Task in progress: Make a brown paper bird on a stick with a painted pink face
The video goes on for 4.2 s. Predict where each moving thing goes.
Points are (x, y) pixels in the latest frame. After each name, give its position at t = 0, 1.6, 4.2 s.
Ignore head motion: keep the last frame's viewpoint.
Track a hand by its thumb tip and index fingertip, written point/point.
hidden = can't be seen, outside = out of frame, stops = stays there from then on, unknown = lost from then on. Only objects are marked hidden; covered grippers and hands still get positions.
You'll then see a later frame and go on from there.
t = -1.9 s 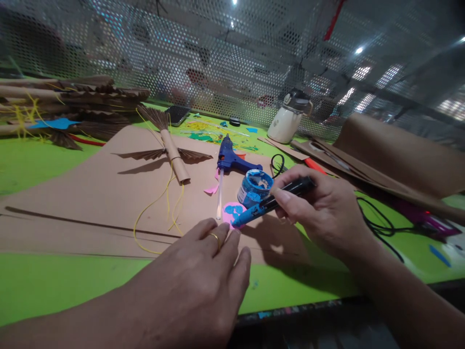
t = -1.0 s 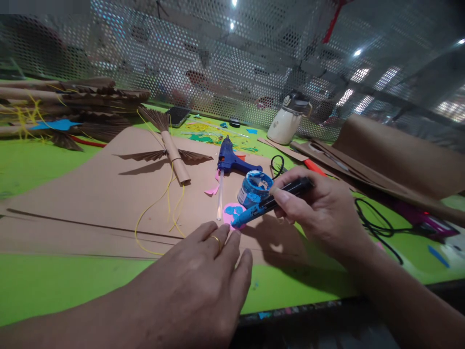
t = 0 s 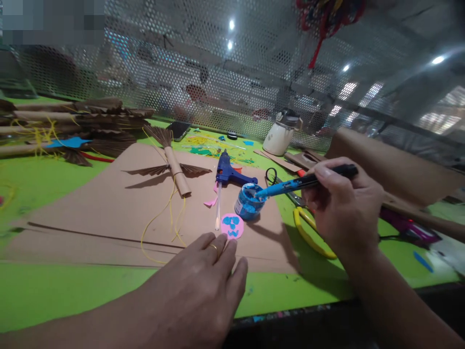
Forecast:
pink paper face cutout: (232, 226) (227, 229) (239, 237)
black pen with blue paint on its tip: (305, 181) (276, 199) (276, 199)
left hand: (232, 294)/(250, 266) (227, 303)/(233, 286) unknown
right hand: (316, 170)/(316, 176) (245, 230)/(247, 244) (247, 242)/(249, 246)

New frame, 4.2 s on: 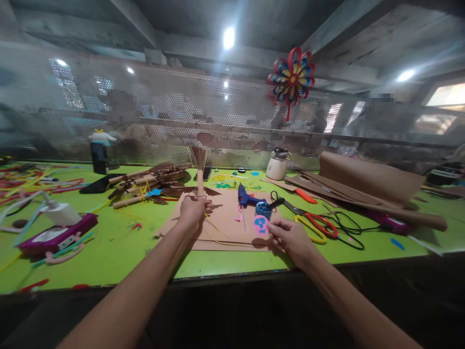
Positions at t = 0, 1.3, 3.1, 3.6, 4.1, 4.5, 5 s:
pink paper face cutout: (261, 225) (224, 201) (219, 192) (230, 194) (229, 191) (230, 190) (225, 192)
brown paper bird on a stick: hidden (216, 180) (210, 173) (222, 174) (218, 171) (216, 173) (212, 176)
black pen with blue paint on its tip: (275, 204) (275, 204) (277, 183) (258, 163) stops
small blue paint jar: (263, 210) (263, 210) (265, 191) (254, 170) stops
right hand: (265, 225)/(267, 231) (230, 200)/(230, 205) (260, 188)/(262, 181) (253, 162)/(255, 162) (262, 160)/(263, 162) (252, 198)/(249, 198) (251, 205)/(246, 201)

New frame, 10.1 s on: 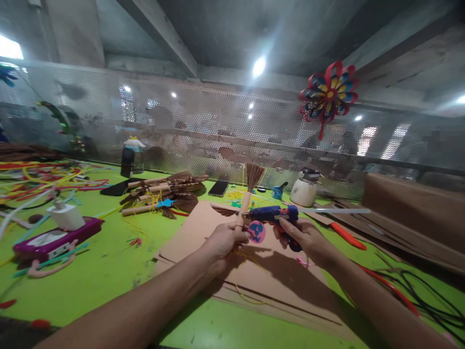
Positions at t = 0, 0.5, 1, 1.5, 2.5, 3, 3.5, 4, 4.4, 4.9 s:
pink paper face cutout: (256, 232) (256, 232) (256, 231) (257, 232) (253, 228) (249, 217) (245, 210) (250, 216) (260, 208) (252, 214)
brown paper bird on a stick: (245, 206) (245, 205) (245, 205) (246, 205) (242, 203) (235, 197) (229, 191) (233, 195) (244, 202) (254, 202)
blue hot glue gun: (277, 213) (278, 212) (280, 211) (278, 211) (290, 204) (282, 211) (267, 221) (266, 208) stops
left hand: (252, 237)/(251, 231) (253, 236)/(253, 229) (253, 236)/(253, 229) (254, 237)/(254, 231) (252, 232)/(249, 227) (247, 223)/(245, 218) (243, 217)/(240, 214) (247, 219)/(244, 216) (245, 227)/(250, 225) (252, 231)/(259, 227)
right hand: (280, 221)/(278, 238) (280, 220)/(278, 237) (282, 218)/(279, 235) (281, 217)/(279, 235) (292, 212)/(287, 226) (277, 216)/(278, 217) (272, 217)/(268, 218) (258, 216)/(260, 224) (267, 209)/(265, 213) (260, 214)/(258, 217)

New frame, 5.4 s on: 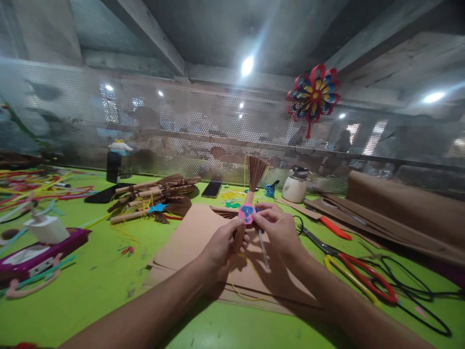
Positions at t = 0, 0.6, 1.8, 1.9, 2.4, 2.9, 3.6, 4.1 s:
pink paper face cutout: (247, 214) (246, 214) (246, 215) (246, 215) (246, 216) (245, 216) (226, 202) (211, 196)
brown paper bird on a stick: (248, 202) (249, 202) (250, 203) (250, 203) (250, 204) (249, 203) (228, 190) (212, 186)
left hand: (245, 221)/(250, 226) (244, 217)/(249, 229) (243, 218)/(250, 230) (244, 218)/(250, 230) (243, 217)/(251, 230) (242, 217)/(250, 228) (229, 219)/(229, 215) (220, 208)/(218, 209)
right hand: (254, 214)/(252, 222) (253, 215)/(252, 222) (250, 216)/(255, 219) (250, 216)/(255, 220) (251, 217)/(255, 223) (251, 218)/(254, 222) (269, 205)/(268, 212) unknown

